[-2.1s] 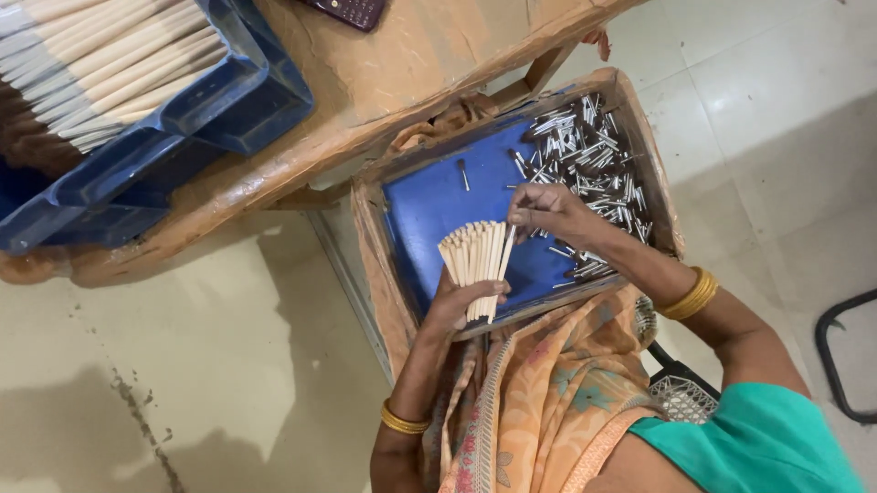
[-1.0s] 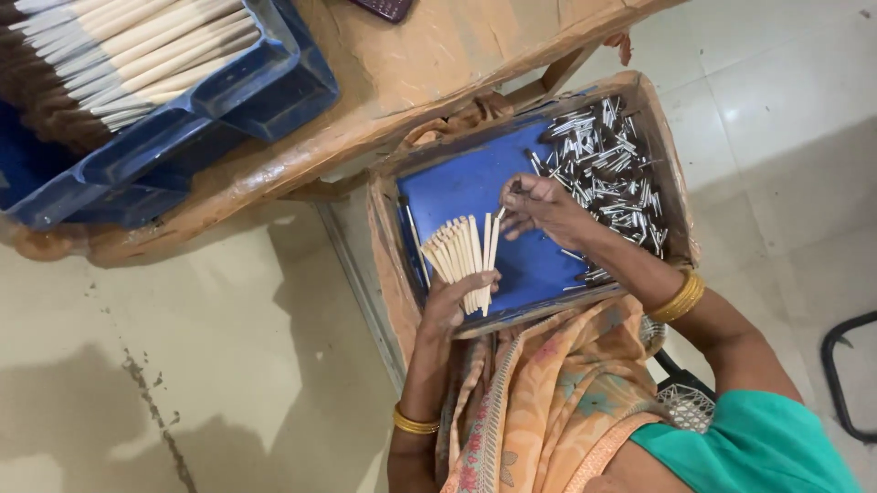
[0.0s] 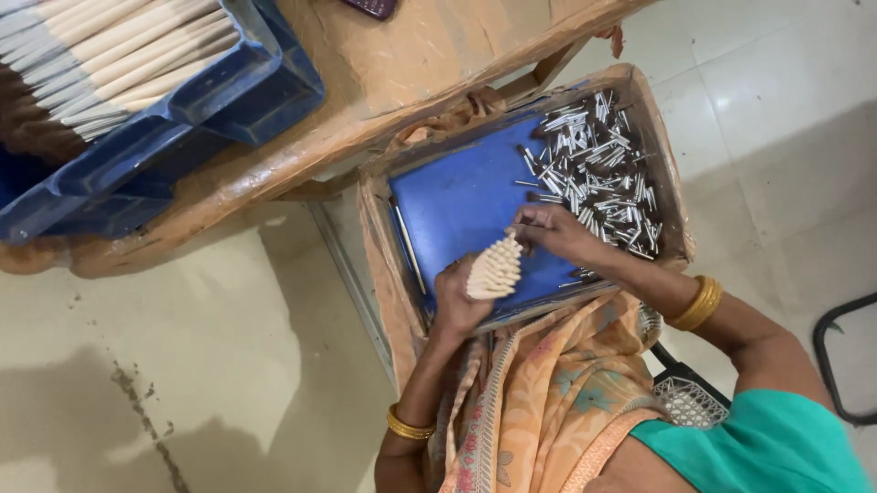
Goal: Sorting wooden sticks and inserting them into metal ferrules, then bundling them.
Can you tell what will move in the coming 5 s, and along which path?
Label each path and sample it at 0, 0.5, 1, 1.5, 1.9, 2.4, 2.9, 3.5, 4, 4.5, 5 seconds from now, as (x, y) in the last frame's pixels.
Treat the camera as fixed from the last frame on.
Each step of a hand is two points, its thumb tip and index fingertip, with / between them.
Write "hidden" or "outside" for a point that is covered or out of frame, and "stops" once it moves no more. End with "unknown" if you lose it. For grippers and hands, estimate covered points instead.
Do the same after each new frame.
bundle of wooden sticks: (493, 271) (435, 256) (462, 257) (453, 254) (438, 247) (459, 250) (446, 266) (466, 258) (460, 257) stops
wooden brush with metal ferrule: (511, 238) (477, 257) (477, 257) (477, 257) hidden hidden hidden hidden hidden hidden hidden
wooden brush with metal ferrule: hidden hidden (496, 249) (492, 252) (478, 229) (478, 229) hidden hidden hidden hidden hidden
wooden brush with metal ferrule: hidden hidden hidden hidden (470, 243) (502, 247) (462, 236) hidden hidden hidden hidden
wooden brush with metal ferrule: hidden hidden hidden hidden hidden hidden hidden hidden (482, 254) (496, 250) (502, 241)
left hand: (499, 280)/(493, 254) (463, 266)/(455, 256) (494, 278)/(485, 254) (477, 262)/(463, 243) (469, 259)/(458, 243) (492, 271)/(487, 255) (468, 278)/(458, 264) (495, 274)/(484, 254) (491, 270)/(486, 256) stops
right hand: (510, 234)/(509, 241) (544, 173)/(544, 165) (517, 202)/(510, 208) (509, 220)/(511, 221) (513, 188)/(513, 180) (519, 205)/(518, 209) (524, 178)/(523, 151) (515, 194)/(510, 199) (520, 201)/(514, 208) (525, 197)/(520, 202) (519, 211)/(519, 215)

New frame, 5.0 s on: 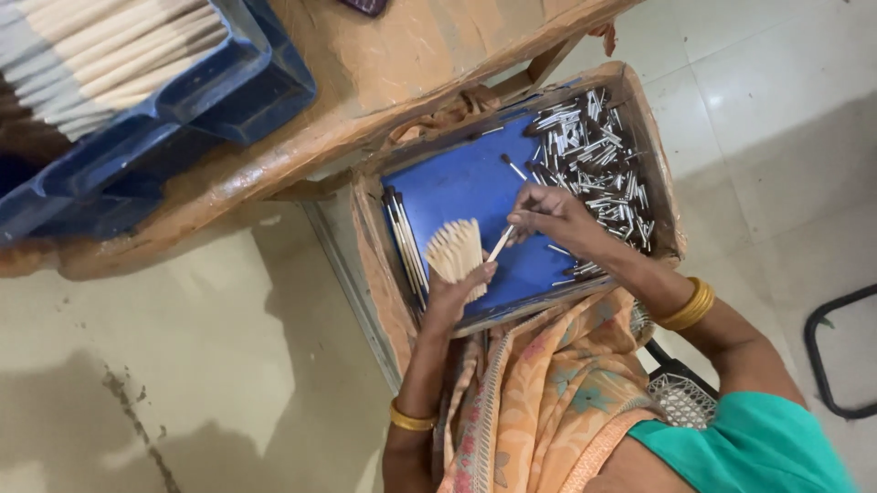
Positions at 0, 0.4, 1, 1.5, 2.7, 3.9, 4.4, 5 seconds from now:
bundle of wooden sticks: (456, 255) (429, 255) (440, 256) (446, 271) (456, 271) (482, 278) (430, 271) (449, 261)
wooden brush with metal ferrule: (500, 245) (453, 265) stops
wooden brush with metal ferrule: hidden hidden (485, 248) (467, 242) (467, 242) hidden hidden hidden
wooden brush with metal ferrule: hidden hidden hidden hidden hidden (489, 249) (467, 252) (467, 252)
left hand: (490, 266)/(483, 252) (462, 262)/(448, 251) (475, 266)/(471, 254) (471, 282)/(458, 265) (471, 277)/(463, 259) (486, 276)/(476, 259) (458, 280)/(449, 269) (480, 272)/(479, 264)
right hand: (516, 214)/(516, 217) (491, 153)/(486, 136) (506, 206)/(503, 204) (510, 194)/(514, 180) (535, 174)/(526, 162) (499, 222)/(499, 229) (533, 138)/(525, 126) (510, 202)/(505, 209)

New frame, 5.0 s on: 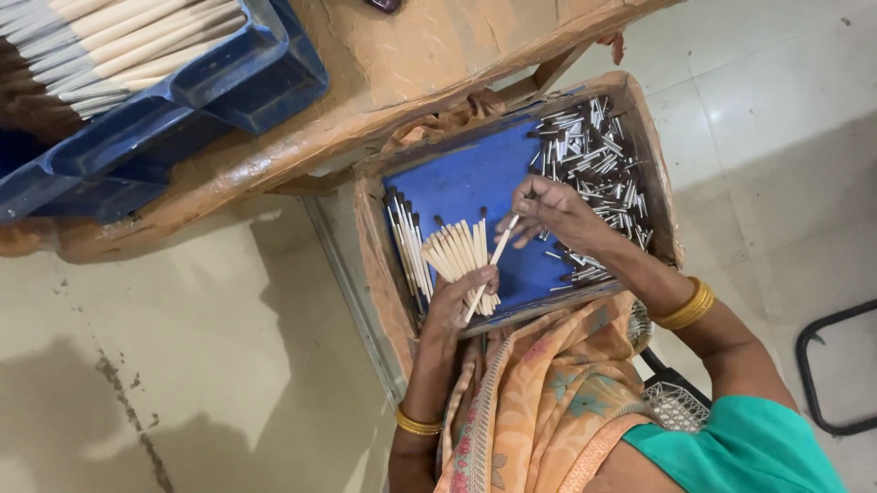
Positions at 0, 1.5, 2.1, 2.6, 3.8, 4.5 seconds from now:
bundle of wooden sticks: (458, 257) (454, 261) (448, 272) (445, 264) (458, 272) (446, 261)
wooden brush with metal ferrule: hidden (498, 252) (471, 273) hidden hidden hidden
left hand: (489, 269)/(488, 261) (487, 268)/(485, 258) (469, 278)/(457, 261) (473, 272)/(465, 257) (460, 281)/(452, 261) (476, 268)/(476, 257)
right hand: (522, 200)/(516, 207) (523, 208)/(517, 213) (526, 163)/(535, 151) (507, 197)/(505, 196) (532, 222)/(528, 212) (520, 205)/(516, 206)

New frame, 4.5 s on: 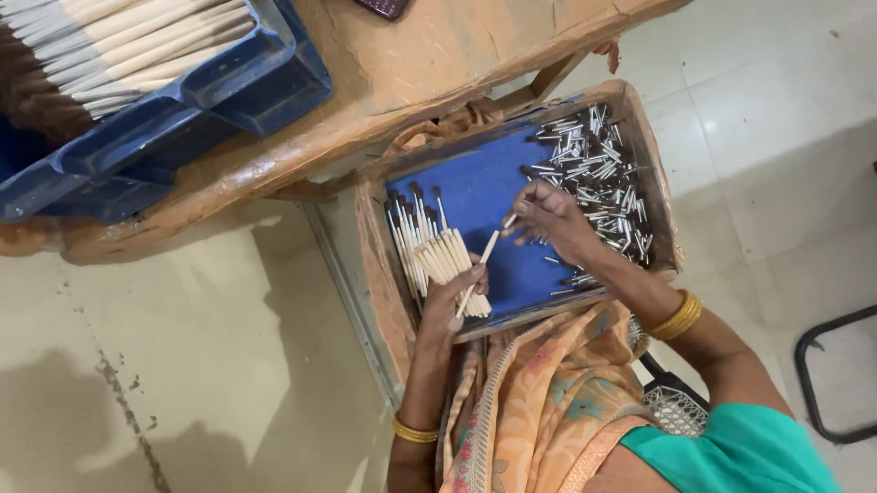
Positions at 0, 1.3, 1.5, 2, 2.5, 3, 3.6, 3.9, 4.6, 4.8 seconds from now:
bundle of wooden sticks: (448, 263) (446, 274) (437, 274) (439, 269) (456, 269) (447, 282) (453, 268) (483, 287) (453, 262) (459, 261)
wooden brush with metal ferrule: hidden hidden hidden (470, 258) (499, 251) (488, 239) stops
left hand: (478, 270)/(477, 260) (472, 280)/(461, 264) (467, 277)/(457, 264) (470, 272)/(464, 261) (487, 273)/(483, 265) (470, 286)/(464, 281) (485, 273)/(479, 260) (488, 288)/(481, 271) (484, 267)/(484, 257) (493, 268)/(489, 259)
right hand: (521, 208)/(517, 209) (525, 201)/(511, 192) (524, 214)/(516, 204) (506, 220)/(501, 210) (511, 221)/(510, 225) (535, 162)/(536, 154) (507, 224)/(505, 228) (511, 229)/(511, 226) (515, 214)/(510, 215) (509, 227)/(508, 229)

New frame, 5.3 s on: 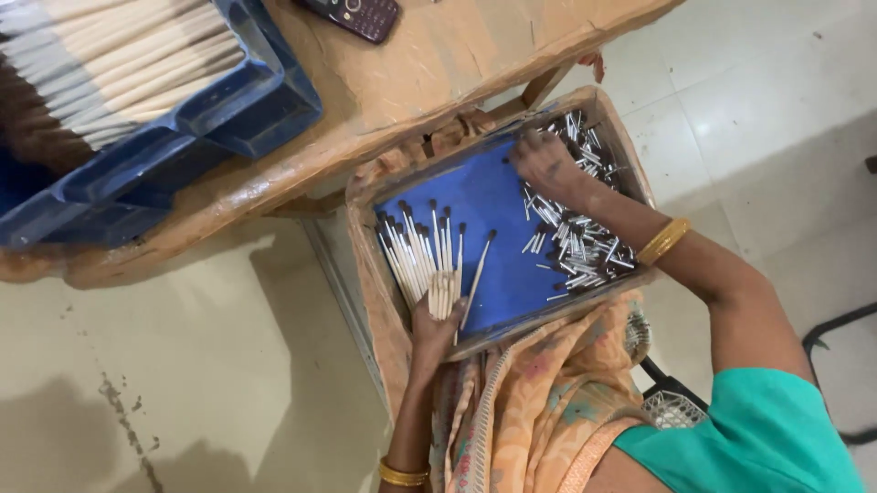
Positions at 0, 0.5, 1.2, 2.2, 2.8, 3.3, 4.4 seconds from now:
bundle of wooden sticks: (444, 294) (450, 273) (445, 292) (470, 288) (446, 277) (473, 284) (464, 284)
left hand: (465, 299)/(456, 289) (477, 273)/(478, 264) (468, 297)/(462, 292) (479, 290)/(472, 279) (474, 277)/(473, 265) (487, 282)/(480, 272) (483, 286)/(475, 276)
right hand: (534, 164)/(519, 153) (505, 219)/(502, 214) (535, 167)/(527, 155) (516, 200)/(526, 192) (512, 197)/(513, 198) (495, 236)/(495, 240) (490, 245)/(491, 249)

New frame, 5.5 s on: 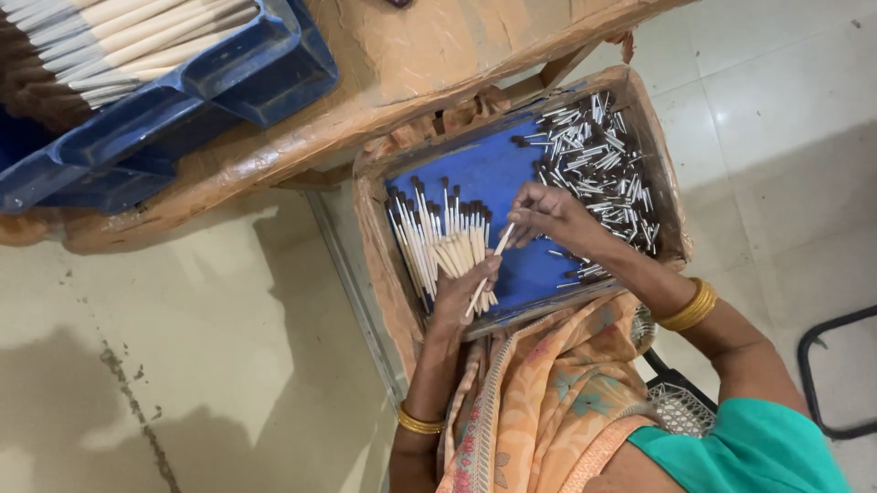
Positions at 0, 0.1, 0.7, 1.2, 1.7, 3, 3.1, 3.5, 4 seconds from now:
bundle of wooden sticks: (463, 259) (471, 262) (451, 258) (480, 268) (452, 277) (459, 275) (464, 274) (459, 259) (485, 274)
wooden brush with metal ferrule: (500, 246) (504, 244) (510, 266) hidden hidden hidden hidden hidden hidden
wooden brush with metal ferrule: hidden hidden hidden hidden hidden hidden hidden (487, 256) (503, 247)
left hand: (495, 260)/(490, 249) (497, 267)/(488, 252) (473, 259)/(455, 256) (499, 261)/(492, 251) (468, 276)/(460, 262) (476, 279)/(468, 264) (478, 281)/(471, 267) (484, 261)/(484, 260) (495, 272)/(491, 261)
right hand: (517, 210)/(517, 214) (513, 216)/(515, 221) (517, 178)/(515, 169) (514, 210)/(517, 208) (525, 154)/(523, 141) (569, 129)/(562, 113) (562, 142)/(552, 129) (526, 193)/(522, 194) (512, 220)/(512, 223)

